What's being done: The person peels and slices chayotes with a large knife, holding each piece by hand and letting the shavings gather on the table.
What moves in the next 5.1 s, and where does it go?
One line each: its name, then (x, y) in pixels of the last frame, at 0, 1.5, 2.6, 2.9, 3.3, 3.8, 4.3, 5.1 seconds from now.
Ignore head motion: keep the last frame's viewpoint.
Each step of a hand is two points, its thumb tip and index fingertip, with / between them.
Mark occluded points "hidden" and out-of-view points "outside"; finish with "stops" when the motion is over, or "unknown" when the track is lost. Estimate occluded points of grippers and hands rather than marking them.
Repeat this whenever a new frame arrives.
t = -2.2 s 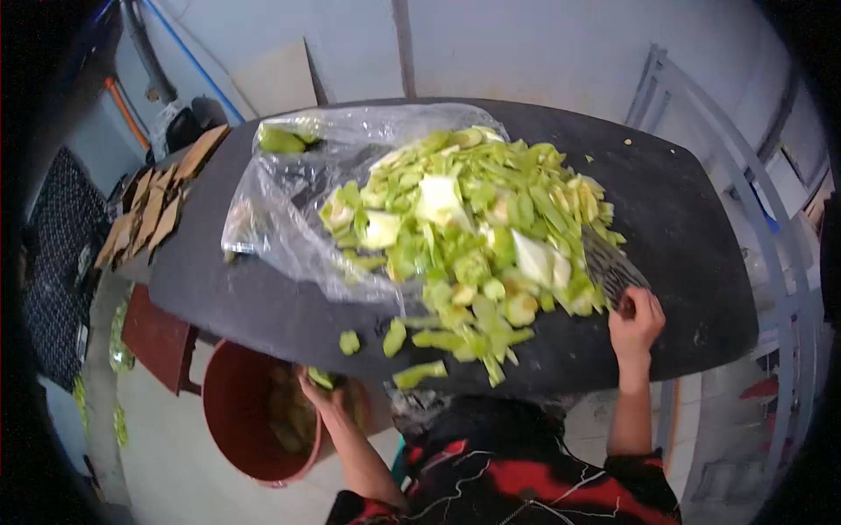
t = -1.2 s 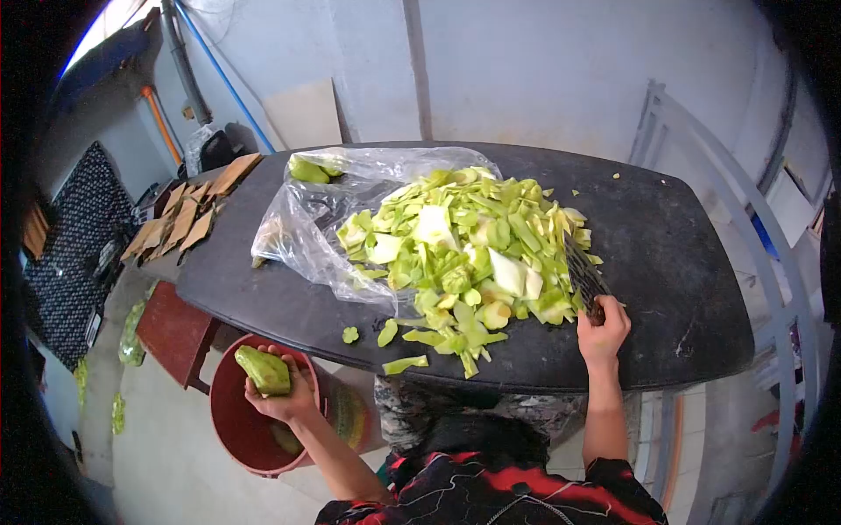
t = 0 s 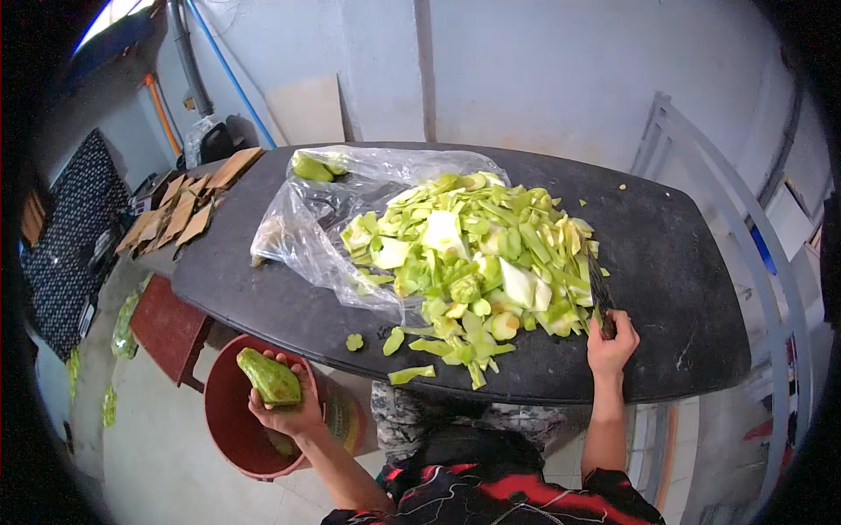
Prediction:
green chayote: (271, 378) (466, 215) (466, 238) (447, 237) (453, 242) (453, 247) (461, 248) (448, 239)
large cleaver with striped blade: (601, 289) (479, 268) (457, 273) (483, 251) (509, 234) (501, 249) (513, 246) (505, 250)
left hand: (253, 391)/(254, 352) (455, 207)/(475, 212) (470, 244)/(460, 221) (466, 254)/(450, 219) (465, 257)/(454, 221) (467, 258)/(460, 224) (473, 260)/(462, 230) (436, 225)/(453, 216)
right hand: (594, 322)/(606, 318) (518, 290)/(521, 284) (498, 286)/(509, 281) (515, 279)/(522, 271) (536, 262)/(544, 256) (531, 278)/(541, 268) (536, 280)/(544, 263) (530, 280)/(542, 270)

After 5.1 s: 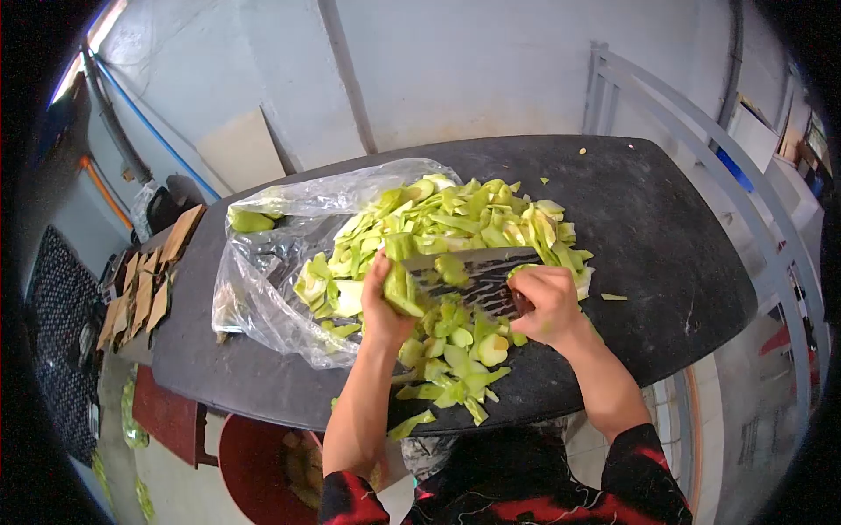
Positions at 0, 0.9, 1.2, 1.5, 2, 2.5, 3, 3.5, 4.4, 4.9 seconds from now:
green chayote: (402, 278) (402, 282) (409, 278) (409, 294) (420, 297) (419, 290) (414, 288) (418, 289) (421, 288) (414, 286)
large cleaver with striped blade: (470, 280) (443, 289) (418, 335) (454, 282) (461, 276) (470, 258) (490, 238) (505, 237) (502, 249) (503, 250)
left hand: (384, 268)/(401, 248) (374, 269)/(412, 257) (379, 265)/(422, 262) (375, 270)/(412, 256) (388, 269)/(422, 248) (392, 271)/(421, 247) (383, 268)/(419, 239) (390, 269)/(421, 243) (395, 269)/(428, 253) (387, 267)/(416, 247)
right hand: (508, 306)/(520, 293) (471, 309)/(480, 309) (463, 338)/(468, 337) (485, 306)/(494, 304) (499, 293)/(505, 297) (493, 282)/(496, 275) (509, 268)/(515, 259) (508, 263)/(530, 264) (498, 276)/(526, 275) (498, 277)/(523, 277)

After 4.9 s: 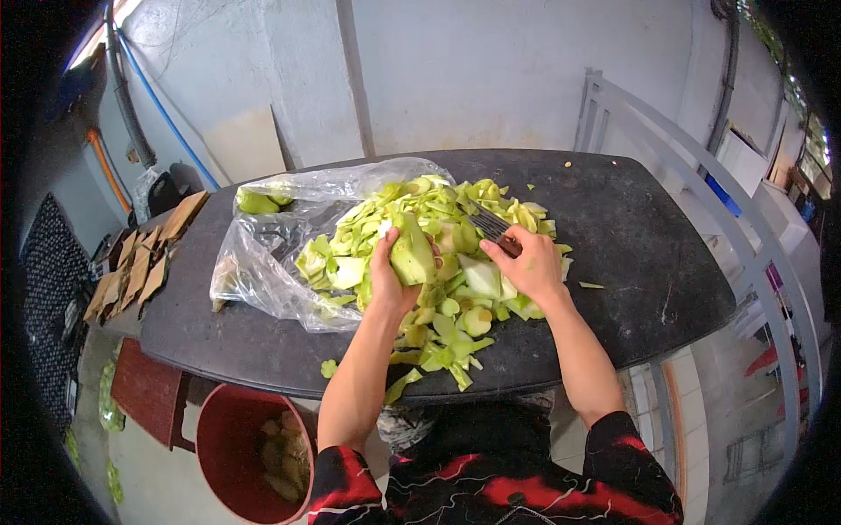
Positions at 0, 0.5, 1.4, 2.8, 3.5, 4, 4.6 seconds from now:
large cleaver with striped blade: (489, 224) (489, 223) (465, 239) (419, 293) (412, 286) (412, 284) (415, 262)
right hand: (484, 245)/(506, 250) (486, 245)/(507, 250) (471, 268)/(492, 266) (452, 302)/(462, 299) (449, 296)/(458, 294) (453, 290)/(463, 288) (454, 280)/(466, 274)

